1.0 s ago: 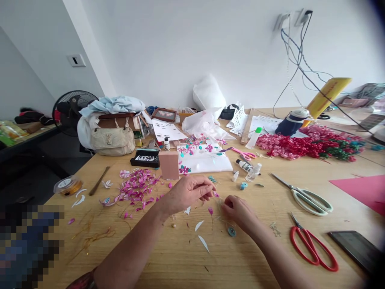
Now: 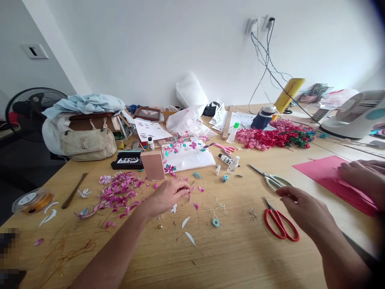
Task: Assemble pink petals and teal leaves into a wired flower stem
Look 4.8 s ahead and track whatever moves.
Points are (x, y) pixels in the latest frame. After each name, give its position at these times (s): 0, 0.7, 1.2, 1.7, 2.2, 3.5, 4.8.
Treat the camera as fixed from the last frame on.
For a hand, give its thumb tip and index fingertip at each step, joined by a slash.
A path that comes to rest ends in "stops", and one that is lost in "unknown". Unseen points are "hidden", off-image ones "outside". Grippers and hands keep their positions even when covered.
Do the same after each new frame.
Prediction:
thin pale wire: (192, 189) (176, 179) (161, 151) (184, 171) (186, 170) (176, 157) (190, 168)
left hand: (189, 190)/(193, 193) (173, 179)/(176, 186) (154, 157)/(159, 154) (183, 173)/(183, 177) (184, 174)/(184, 177) (173, 154)/(174, 160) (187, 167)/(186, 174)

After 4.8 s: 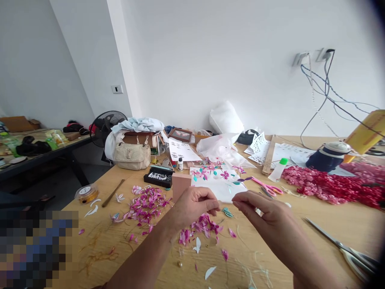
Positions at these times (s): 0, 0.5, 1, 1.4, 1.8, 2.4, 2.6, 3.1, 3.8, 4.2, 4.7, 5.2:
thin pale wire: (226, 205) (229, 202) (225, 197) (230, 200) (234, 202) (234, 203) (233, 202) (229, 201) (223, 197) (228, 198) (229, 201) (229, 202)
left hand: (223, 203)/(221, 210) (216, 189)/(217, 199) (225, 196)/(223, 208) (228, 198)/(224, 210) (229, 200)/(225, 211) (229, 206)/(230, 215) (227, 202)/(228, 212) (224, 196)/(224, 207) (218, 190)/(216, 200) (221, 198)/(224, 199) (228, 201)/(226, 206) (220, 202)/(219, 210)
right hand: (235, 202)/(233, 207) (241, 191)/(239, 187) (228, 193)/(225, 195) (236, 189)/(234, 192) (245, 187)/(243, 193) (248, 187)/(244, 189) (246, 187)/(241, 188) (239, 190)/(235, 187) (231, 189)/(228, 186) (237, 187)/(234, 187) (236, 186)/(234, 188) (238, 186)/(237, 187)

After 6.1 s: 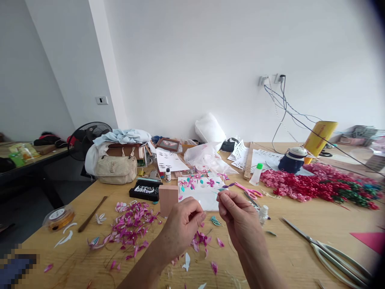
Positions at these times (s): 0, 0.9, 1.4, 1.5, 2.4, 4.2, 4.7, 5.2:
thin pale wire: (212, 212) (207, 205) (208, 208) (211, 210) (209, 209) hidden hidden (200, 203)
left hand: (205, 213)/(200, 224) (205, 203)/(208, 217) (206, 206)/(203, 217) (206, 205)/(203, 216) (208, 206)/(204, 218) (200, 214)/(200, 223) unknown
right hand: (221, 194)/(220, 195) (207, 201)/(206, 206) (210, 199)/(210, 200) (216, 196)/(216, 198) (212, 205)/(213, 214) unknown

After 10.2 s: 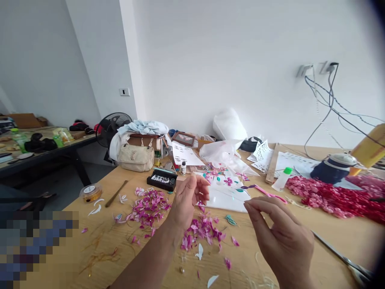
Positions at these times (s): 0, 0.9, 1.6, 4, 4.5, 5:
thin pale wire: (232, 197) (228, 202) (230, 202) (234, 210) (236, 200) (228, 200)
left hand: (195, 176)/(207, 186) (216, 195)/(213, 207) (209, 189)/(213, 201) (224, 209)/(214, 218) (206, 183)/(211, 186) (228, 196)/(226, 200)

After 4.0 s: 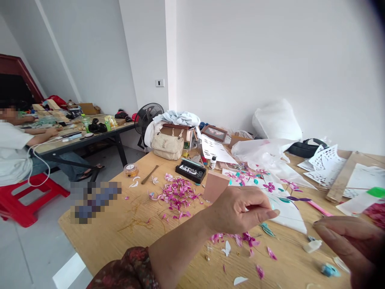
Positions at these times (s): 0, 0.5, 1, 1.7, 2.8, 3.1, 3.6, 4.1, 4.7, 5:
thin pale wire: (297, 219) (289, 209) (281, 207) (278, 203) (285, 208) (293, 215) outside outside outside outside
left hand: (280, 215)/(263, 221) (256, 181)/(259, 186) (283, 202)/(277, 206) (270, 203)/(270, 211) (283, 210)/(280, 218) (287, 216)/(283, 222) (241, 263)/(242, 270) outside outside outside

